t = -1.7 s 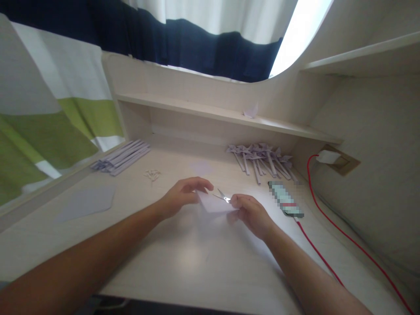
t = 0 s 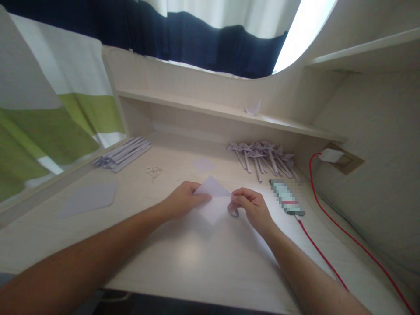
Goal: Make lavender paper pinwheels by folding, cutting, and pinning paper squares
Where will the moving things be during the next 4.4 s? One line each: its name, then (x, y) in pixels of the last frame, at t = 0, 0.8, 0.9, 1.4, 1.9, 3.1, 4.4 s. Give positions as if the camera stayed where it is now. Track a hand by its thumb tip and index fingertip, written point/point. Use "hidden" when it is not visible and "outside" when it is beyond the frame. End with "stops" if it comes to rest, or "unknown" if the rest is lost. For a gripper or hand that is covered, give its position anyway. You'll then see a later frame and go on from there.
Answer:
creased lavender paper square: (213, 199) (208, 185) stops
black-handled scissors: (233, 208) (232, 200) stops
left hand: (211, 198)/(208, 203) (204, 188)/(202, 194) stops
right hand: (233, 198)/(231, 199) (237, 206)/(236, 201) (237, 206)/(237, 201) (237, 204)/(238, 196) (237, 202)/(238, 200) (238, 203)/(239, 205) (236, 205)/(235, 209)

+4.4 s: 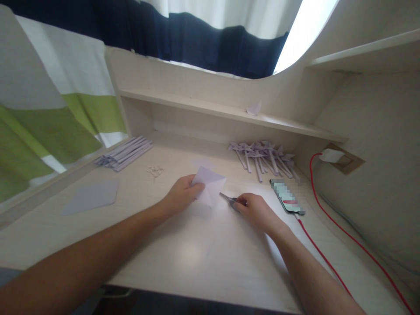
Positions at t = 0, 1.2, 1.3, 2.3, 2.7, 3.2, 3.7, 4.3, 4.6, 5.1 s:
creased lavender paper square: (209, 185) (194, 76) (197, 78) (199, 82) (203, 86) (205, 90) (204, 94) (204, 94) stops
black-handled scissors: (232, 200) (247, 161) (247, 161) (244, 164) (244, 164) (244, 162) (243, 163) stops
left hand: (203, 186)/(201, 192) (188, 71)/(187, 99) (190, 73)/(188, 100) (199, 81)/(194, 101) (201, 85)/(196, 102) (198, 96)/(193, 116) (198, 102)/(190, 121) (195, 107)/(188, 124) (195, 106)/(185, 124) (195, 107)/(184, 125)
right hand: (237, 204)/(235, 208) (237, 172)/(242, 176) (238, 175)/(243, 179) (231, 182)/(241, 181) (232, 182)/(242, 182) (230, 184)/(242, 180) (230, 184)/(240, 181) (230, 185)/(240, 180) (228, 184)/(240, 182) (229, 183)/(242, 184)

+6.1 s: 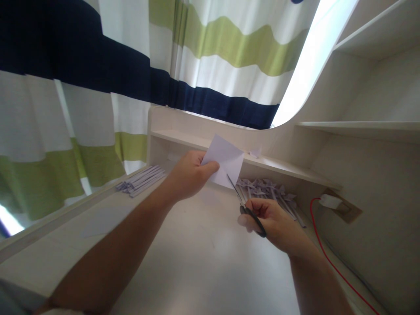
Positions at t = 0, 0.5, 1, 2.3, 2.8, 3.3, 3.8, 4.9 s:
creased lavender paper square: (223, 161) (226, 164) (228, 166) (238, 196) (245, 188) (255, 177) (251, 173) (229, 153)
black-handled scissors: (244, 206) (244, 205) (245, 204) (274, 187) (271, 189) (276, 186) (275, 186) (238, 204)
left hand: (217, 165)/(210, 177) (221, 168)/(216, 180) (222, 169)/(218, 181) (228, 195)/(227, 205) (239, 179)/(237, 182) (246, 184)/(241, 192) (246, 181)/(238, 191) (224, 157)/(218, 175)
right hand: (235, 220)/(249, 224) (235, 219)/(248, 223) (235, 217)/(247, 222) (252, 198)/(257, 193) (249, 199)/(251, 196) (253, 191)/(255, 195) (252, 192)/(254, 197) (226, 217)/(233, 219)

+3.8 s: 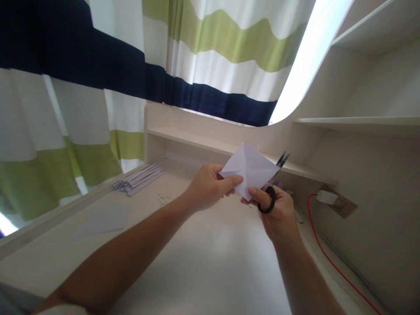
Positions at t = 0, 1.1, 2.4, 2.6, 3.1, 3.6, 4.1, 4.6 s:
creased lavender paper square: (248, 170) (225, 149) (226, 149) (226, 151) (231, 155) stops
black-handled scissors: (272, 182) (235, 200) (239, 196) (240, 196) (240, 193) stops
left hand: (243, 177)/(235, 188) (221, 153)/(214, 172) (223, 157)/(215, 177) (224, 158)/(215, 178) (228, 163)/(218, 182) stops
right hand: (249, 189)/(251, 193) (223, 213)/(230, 215) (226, 206)/(238, 218) (226, 206)/(238, 218) (228, 205)/(239, 216) stops

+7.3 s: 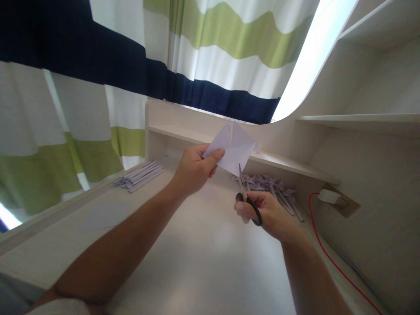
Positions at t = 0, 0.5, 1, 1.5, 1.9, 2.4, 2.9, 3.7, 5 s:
creased lavender paper square: (231, 148) (231, 148) (231, 148) (228, 149) (228, 150) (231, 155) (231, 155) (233, 157) (231, 151)
left hand: (226, 150)/(217, 166) (226, 150)/(216, 167) (227, 150)/(217, 167) (224, 150)/(214, 168) (223, 151)/(215, 167) (227, 155)/(217, 172) (226, 155)/(217, 174) (229, 157)/(219, 177) (226, 152)/(217, 171)

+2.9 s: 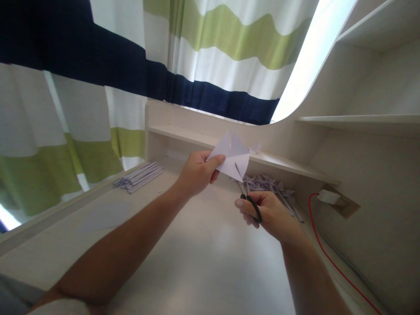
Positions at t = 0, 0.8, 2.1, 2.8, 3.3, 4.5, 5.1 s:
creased lavender paper square: (230, 156) (233, 157) (231, 152) (243, 185) (251, 171) (232, 152) (230, 152)
black-handled scissors: (245, 193) (248, 192) (249, 197) (272, 183) (271, 182) (241, 198) (240, 196)
left hand: (226, 155)/(217, 174) (228, 158)/(218, 177) (226, 153)/(216, 172) (238, 179)/(234, 180) (241, 175)/(234, 184) (227, 156)/(218, 171) (225, 155)/(217, 170)
right hand: (233, 201)/(244, 216) (233, 202)/(244, 215) (237, 208)/(247, 218) (250, 194)/(255, 201) (250, 182)/(252, 190) (229, 208)/(236, 218) (228, 205)/(239, 220)

